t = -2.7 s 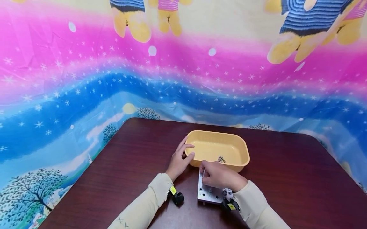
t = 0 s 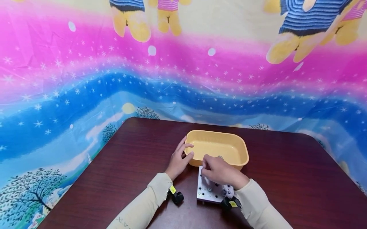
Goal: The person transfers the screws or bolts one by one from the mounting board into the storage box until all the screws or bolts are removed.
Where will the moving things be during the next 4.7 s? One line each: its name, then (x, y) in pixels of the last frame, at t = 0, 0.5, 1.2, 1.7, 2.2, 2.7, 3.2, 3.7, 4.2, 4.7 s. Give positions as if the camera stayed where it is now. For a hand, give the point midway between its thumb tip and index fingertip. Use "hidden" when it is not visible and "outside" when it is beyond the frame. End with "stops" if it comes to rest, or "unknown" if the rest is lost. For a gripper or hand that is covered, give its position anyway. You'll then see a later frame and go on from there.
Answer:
small silver screw: (202, 175) (221, 155) (227, 159) (225, 161) hidden hidden hidden hidden hidden hidden
right hand: (206, 171) (227, 153) (231, 154) (229, 155) stops

